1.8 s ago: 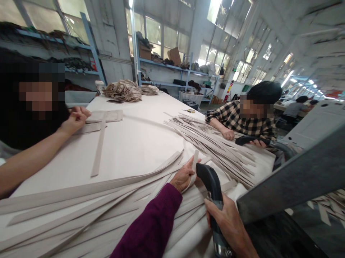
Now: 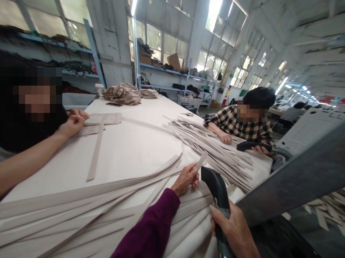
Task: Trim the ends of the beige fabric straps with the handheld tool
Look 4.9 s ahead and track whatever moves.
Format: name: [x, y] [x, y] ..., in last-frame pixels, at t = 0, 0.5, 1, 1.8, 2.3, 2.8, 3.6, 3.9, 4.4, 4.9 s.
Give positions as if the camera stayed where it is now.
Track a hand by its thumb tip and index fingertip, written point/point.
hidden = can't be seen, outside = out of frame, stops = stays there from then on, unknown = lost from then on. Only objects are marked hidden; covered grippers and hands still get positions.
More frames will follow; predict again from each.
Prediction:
black handheld trimmer with hose: [221, 199] [219, 190] [221, 197] [223, 191] [221, 190] [231, 201] [227, 196] [229, 192] [225, 197] [222, 199]
beige fabric strap: [196, 169] [196, 173] [198, 172] [195, 172] [195, 177] [194, 173] [197, 175] [203, 187] hidden hidden
left hand: [199, 171]/[203, 165] [201, 177]/[203, 165] [201, 179]/[204, 165] [199, 177]/[203, 168] [200, 180]/[205, 174] [200, 174]/[196, 175] [202, 181]/[205, 167] [206, 191]/[213, 189] [192, 173]/[193, 174] [196, 174]/[198, 177]
right hand: [210, 204]/[215, 211] [209, 189]/[213, 193] [212, 195]/[216, 201] [214, 188]/[217, 192] [211, 189]/[214, 192] [219, 205]/[223, 215] [215, 194]/[219, 202] [218, 190]/[222, 196] [215, 198]/[218, 206] [211, 201]/[215, 210]

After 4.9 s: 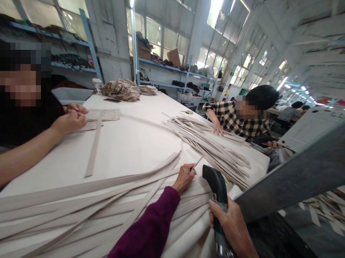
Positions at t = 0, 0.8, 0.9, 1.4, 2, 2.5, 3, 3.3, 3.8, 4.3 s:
black handheld trimmer with hose: [220, 196] [216, 189] [215, 191] [218, 185] [213, 192] [217, 187] [218, 186] [223, 188] [223, 196] [221, 189]
beige fabric strap: [156, 180] [154, 179] [154, 179] [150, 182] [147, 190] [145, 191] [145, 191] [144, 192] [141, 193] [144, 194]
left hand: [195, 172]/[197, 174] [201, 171]/[206, 170] [201, 170]/[207, 169] [203, 174]/[208, 172] [201, 172]/[206, 172] [201, 171]/[205, 169] [201, 174]/[206, 174] [196, 165]/[203, 168] [197, 168]/[197, 168] [199, 169]/[201, 167]
right hand: [210, 198]/[214, 207] [206, 188]/[209, 192] [206, 190]/[209, 194] [209, 186]/[214, 191] [204, 193]/[206, 196] [207, 186]/[210, 190] [210, 182]/[212, 186] [212, 186]/[216, 193] [211, 200]/[214, 208] [210, 189]/[213, 197]

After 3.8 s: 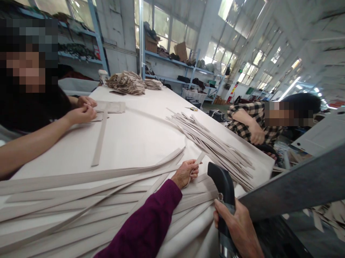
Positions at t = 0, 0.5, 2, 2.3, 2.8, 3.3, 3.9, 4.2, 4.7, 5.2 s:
black handheld trimmer with hose: [227, 194] [225, 187] [224, 195] [226, 189] [221, 195] [216, 184] [231, 194] [228, 197] [225, 193] [218, 193]
beige fabric strap: [146, 186] [148, 187] [148, 192] [147, 192] [145, 192] [146, 190] [145, 191] [146, 191] hidden hidden
left hand: [201, 165]/[200, 165] [204, 167]/[205, 164] [204, 171]/[203, 174] [203, 165]/[203, 173] [195, 165]/[197, 159] [204, 176]/[206, 172] [204, 167]/[205, 169] [204, 172]/[207, 175] [187, 165]/[188, 164] [196, 170]/[201, 167]
right hand: [215, 197]/[218, 205] [215, 186]/[217, 195] [214, 197]/[217, 206] [214, 187]/[218, 194] [210, 198]/[213, 206] [207, 185]/[210, 189] [219, 197]/[222, 207] [217, 199]/[220, 209] [214, 195]/[218, 206] [208, 196]/[211, 204]

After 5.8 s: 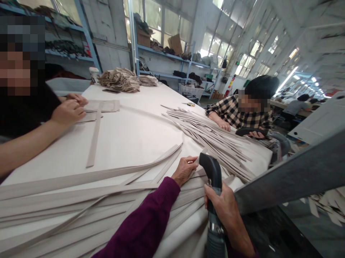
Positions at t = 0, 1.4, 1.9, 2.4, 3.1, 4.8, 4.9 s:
black handheld trimmer with hose: [215, 183] [215, 185] [212, 183] [221, 178] [221, 186] [209, 182] [209, 183]
beige fabric strap: [108, 195] [102, 196] [99, 200] [100, 198] [105, 193] [107, 196] [107, 196]
beige fabric strap: [103, 173] [103, 173] [103, 173] [103, 173] [103, 173] [107, 182] [108, 182]
beige fabric strap: [105, 182] [105, 182] [105, 182] [105, 182] [105, 182] [98, 186] [100, 186]
left hand: [200, 167]/[204, 159] [198, 165]/[204, 160] [199, 165]/[201, 160] [197, 164]/[199, 160] [196, 159]/[197, 158] [194, 162]/[197, 162] [196, 164]/[199, 164]
right hand: [206, 183]/[209, 188] [205, 182]/[209, 187] [202, 185]/[206, 192] [211, 178]/[214, 183] [210, 188]/[213, 196] [200, 184]/[203, 187] [200, 182]/[204, 186]

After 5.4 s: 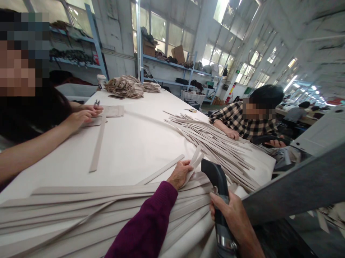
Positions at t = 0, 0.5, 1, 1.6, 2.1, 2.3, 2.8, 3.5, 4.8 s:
black handheld trimmer with hose: [221, 191] [215, 193] [214, 184] [214, 194] [221, 186] [216, 189] [219, 177] [228, 186] [228, 190]
beige fabric strap: [116, 188] [114, 190] [113, 190] [115, 190] [123, 185] [122, 186] [127, 181] [127, 181] [130, 182]
beige fabric strap: [108, 192] [105, 194] [105, 194] [106, 194] [113, 191] [113, 190] [114, 185] stops
left hand: [195, 170]/[199, 164] [196, 172]/[201, 167] [198, 172]/[202, 167] [197, 171]/[201, 166] [194, 169]/[198, 162] [195, 168]/[199, 160] [197, 172]/[202, 158] [200, 171]/[204, 172] [193, 161]/[193, 156]
right hand: [210, 191]/[214, 199] [206, 188]/[209, 194] [205, 186]/[210, 192] [205, 192]/[209, 197] [211, 185]/[214, 191] [205, 190]/[209, 195] [209, 174]/[213, 178] [217, 185]/[221, 191] [217, 190]/[221, 198]

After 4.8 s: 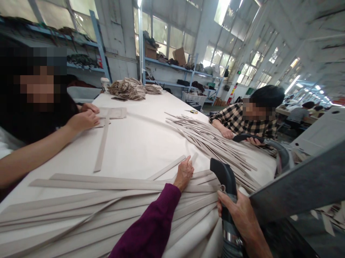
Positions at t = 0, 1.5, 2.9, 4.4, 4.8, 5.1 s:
black handheld trimmer with hose: [229, 190] [215, 188] [215, 192] [216, 183] [232, 193] [228, 194]
beige fabric strap: [187, 160] [191, 162] [194, 171] [194, 169] [195, 163] [195, 165]
left hand: [194, 161]/[194, 156] [195, 164]/[197, 159] [202, 171]/[204, 162] [200, 172]/[202, 162] [196, 162]/[200, 159] [197, 162]/[203, 164]
right hand: [218, 190]/[221, 198] [205, 189]/[209, 195] [207, 192]/[210, 200] [207, 182]/[211, 187] [221, 198]/[225, 209] [216, 196]/[221, 207]

